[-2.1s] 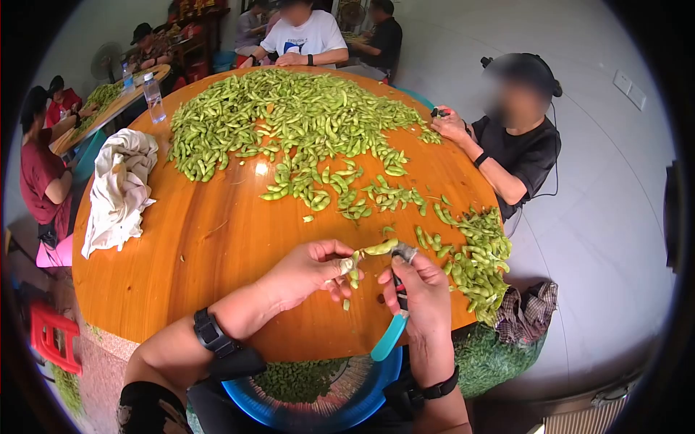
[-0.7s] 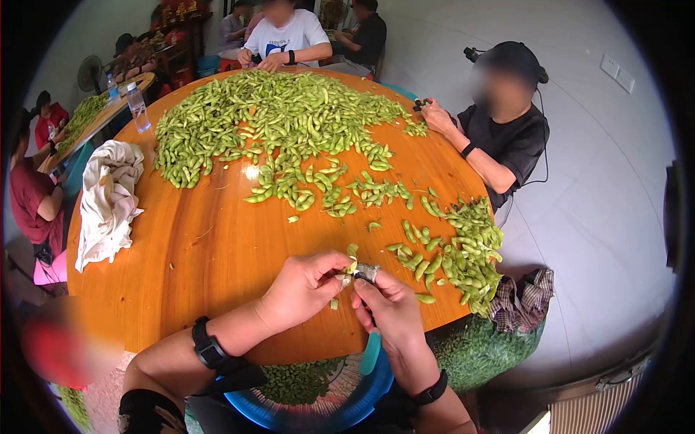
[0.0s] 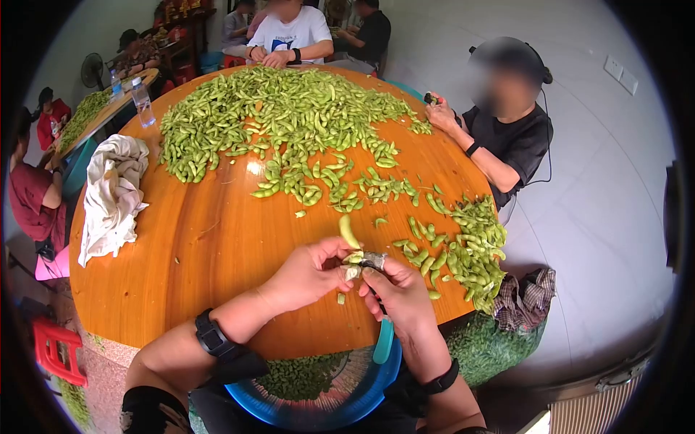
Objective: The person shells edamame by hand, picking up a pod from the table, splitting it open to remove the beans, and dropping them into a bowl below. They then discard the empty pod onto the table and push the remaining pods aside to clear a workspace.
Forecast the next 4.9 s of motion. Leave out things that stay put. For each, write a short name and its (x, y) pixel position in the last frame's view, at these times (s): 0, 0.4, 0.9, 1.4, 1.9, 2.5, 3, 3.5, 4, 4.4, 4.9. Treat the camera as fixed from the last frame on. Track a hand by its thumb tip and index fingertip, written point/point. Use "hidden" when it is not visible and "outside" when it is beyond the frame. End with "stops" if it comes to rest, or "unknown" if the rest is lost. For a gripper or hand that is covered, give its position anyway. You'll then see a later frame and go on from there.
small knife with teal handle: (386, 317) (380, 323) (386, 322) (384, 330) (379, 340) (387, 321) (386, 330) (411, 320) (447, 316) (453, 311) (395, 318)
green edamame pod: (350, 237) (347, 236) (365, 245) (362, 245) (358, 244) (352, 246) (350, 253) (385, 246) hidden hidden hidden
green edamame pod: hidden hidden hidden hidden hidden hidden hidden hidden hidden (303, 178) (356, 252)
left hand: (349, 269)/(361, 258) (340, 275)/(355, 253) (344, 272)/(358, 265) (340, 277)/(353, 261) (338, 280)/(352, 255) (340, 276)/(352, 271) (338, 270)/(350, 275) (329, 266)/(344, 264) (308, 216)/(308, 211) (321, 202)/(316, 192) (345, 262)/(359, 241)
right hand: (367, 270)/(358, 272) (361, 277)/(351, 276) (366, 278)/(358, 275) (361, 278)/(355, 276) (357, 284)/(351, 279) (365, 275)/(360, 279) (359, 282)/(353, 277) (403, 267)/(396, 256) (446, 269)/(438, 264) (448, 273)/(439, 270) (374, 268)/(368, 276)

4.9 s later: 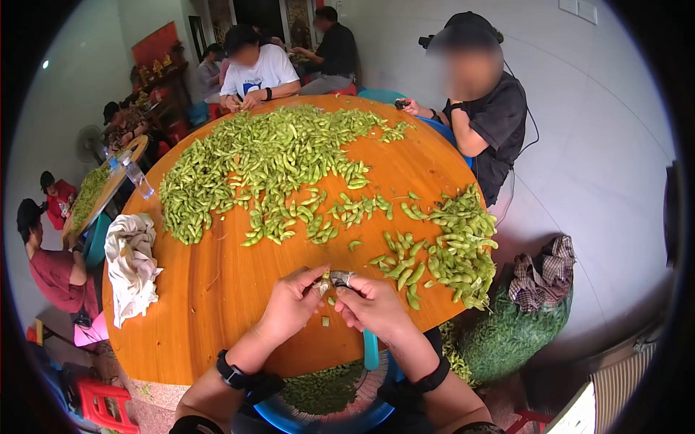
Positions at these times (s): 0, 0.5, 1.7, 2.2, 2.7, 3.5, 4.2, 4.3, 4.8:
small knife with teal handle: (369, 333) (355, 336) (360, 332) (361, 339) (367, 338) (371, 334) (374, 330) (373, 331) (366, 328)
green edamame pod: (325, 280) (320, 281) (312, 271) (315, 278) (320, 284) hidden hidden hidden hidden
left hand: (319, 290)/(328, 269) (311, 290)/(323, 271) (311, 286)/(316, 268) (310, 290)/(318, 268) (318, 287)/(327, 281) (324, 234)/(321, 230) (328, 288)/(334, 270) (329, 288)/(336, 270) (329, 286)/(335, 276)
right hand: (341, 292)/(338, 299) (329, 292)/(325, 299) (326, 288)/(324, 291) (323, 288)/(323, 295) (332, 296)/(325, 295) (408, 276)/(406, 267) (343, 287)/(339, 294) (343, 291)/(337, 293) (340, 286)/(336, 292)

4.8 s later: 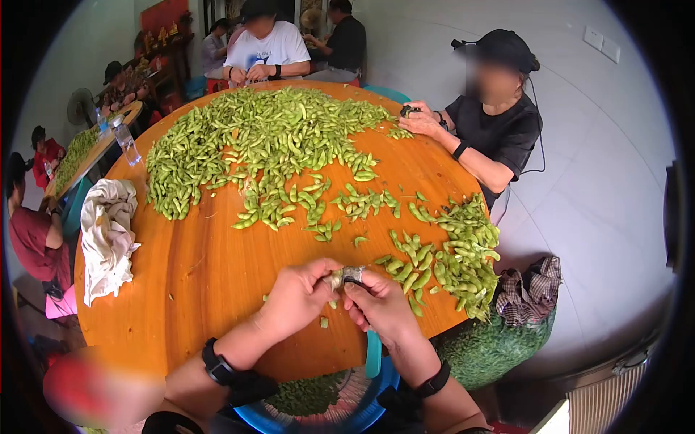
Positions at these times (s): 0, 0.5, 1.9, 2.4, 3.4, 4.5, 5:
small knife with teal handle: (372, 333) (370, 339) (428, 347) (397, 346) (377, 337) (370, 345) (422, 326)
green edamame pod: (337, 278) (331, 280) (384, 285) hidden hidden hidden hidden
left hand: (334, 284)/(341, 273) (317, 279)/(327, 272) (318, 235)/(323, 229) (342, 299)/(358, 275) (332, 284)/(348, 273) (327, 288)/(344, 281) (308, 255)/(310, 247)
right hand: (347, 285)/(342, 291) (339, 293)/(333, 290) (399, 297)/(399, 294) (369, 300)/(359, 301) (356, 289)/(348, 291) (352, 293)/(344, 293) (417, 279)/(408, 278)

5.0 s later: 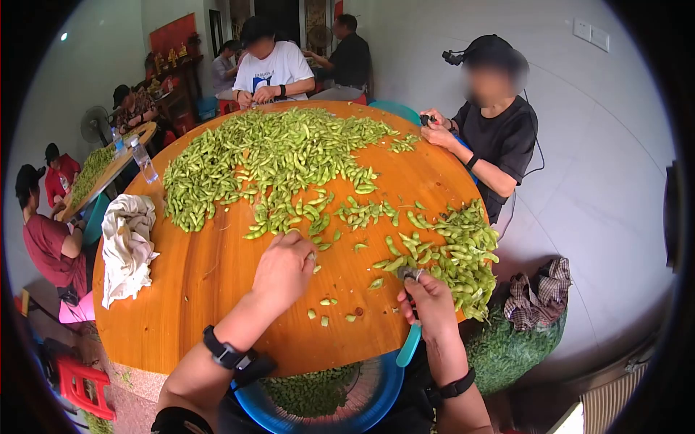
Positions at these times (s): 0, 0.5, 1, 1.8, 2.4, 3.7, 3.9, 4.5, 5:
small knife with teal handle: (416, 324) (404, 333) (366, 340) (368, 327) (407, 314) (388, 316) (377, 326) (356, 329) (359, 314)
green edamame pod: hidden (325, 249) (331, 281) (335, 280) (380, 266) hidden hidden hidden hidden
green edamame pod: hidden hidden hidden hidden hidden (343, 257) (336, 269) (330, 271) (326, 265)
left hand: (309, 259)/(311, 252) (317, 261)/(321, 253) (326, 290)/(333, 273) (324, 283)/(336, 273) (285, 268)/(297, 261) (333, 268)/(339, 247) (329, 286)/(337, 259) (323, 284)/(333, 265) (318, 270)/(333, 258)
right hand: (410, 279)/(402, 279) (382, 287)/(375, 290) (338, 296)/(331, 293) (342, 286)/(336, 291) (390, 268)/(385, 265) (357, 272)/(352, 277) (348, 283)/(341, 288) (338, 280)/(334, 289) (338, 269)/(327, 267)

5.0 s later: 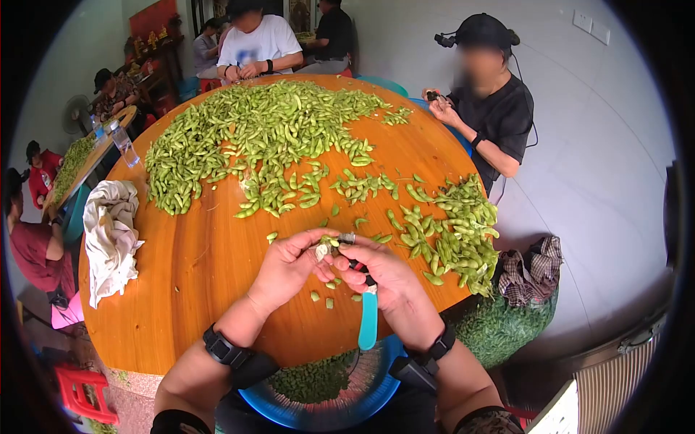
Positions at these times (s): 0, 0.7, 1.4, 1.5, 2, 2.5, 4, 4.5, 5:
small knife with teal handle: (369, 294) (360, 300) (424, 277) (422, 279) (416, 281) (411, 287) (376, 305) (369, 318) (373, 308)
green edamame pod: hidden hidden hidden hidden hidden (342, 216) (333, 246) (334, 258) (338, 250)
left hand: (321, 249)/(337, 234) (318, 251)/(331, 242) (311, 222)/(310, 218) (310, 208)/(307, 204) (317, 217)/(322, 212) (331, 219)/(341, 208) (335, 247)/(345, 253) (331, 261)/(343, 267) (338, 254)/(345, 261)
right hand: (344, 246)/(331, 245) (336, 251)/(331, 254) (416, 233)/(407, 231) (413, 234)/(405, 234) (400, 237)/(391, 236) (386, 243)/(375, 240) (350, 254)/(344, 259) (350, 269)/(342, 270) (356, 262)/(347, 256)

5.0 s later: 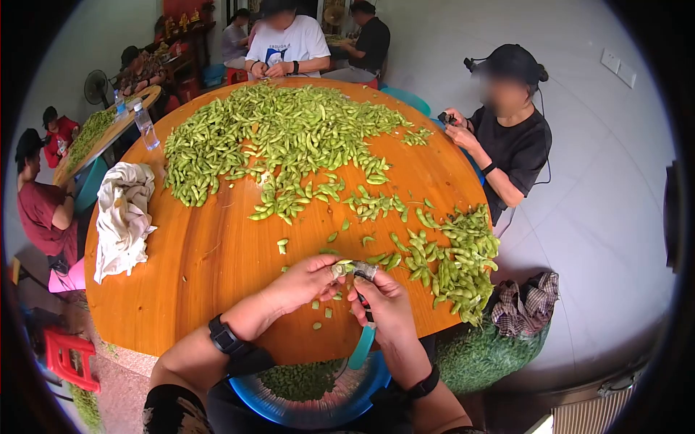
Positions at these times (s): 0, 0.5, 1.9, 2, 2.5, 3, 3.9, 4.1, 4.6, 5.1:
small knife with teal handle: (368, 323) (419, 318) (395, 336) (390, 337) (389, 342) (387, 340) (424, 321) (446, 329) (405, 300) (425, 298)
green edamame pod: (328, 252) (328, 252) (362, 273) (360, 274) (359, 278) (355, 279) hidden hidden hidden hidden
empty edamame pod: hidden (388, 315) (388, 315) (388, 315) (388, 315) (388, 315) (388, 315) (388, 315) (399, 297) hidden
left hand: (343, 270)/(349, 277) (325, 260)/(324, 256) (361, 282)/(369, 268) (360, 282)/(367, 270) (355, 287)/(362, 276) (348, 287)/(354, 273) (328, 282)/(333, 273) (285, 263)/(289, 251) (344, 281)/(346, 267) (387, 259)/(395, 247)
right hand: (358, 280)/(351, 273) (419, 274)/(415, 279) (377, 293)/(367, 290) (373, 293)/(363, 290) (369, 292)/(362, 287) (363, 293)/(355, 284) (415, 270)/(410, 268) (435, 277)/(432, 288) (410, 305)/(414, 301) (427, 313)/(432, 310)

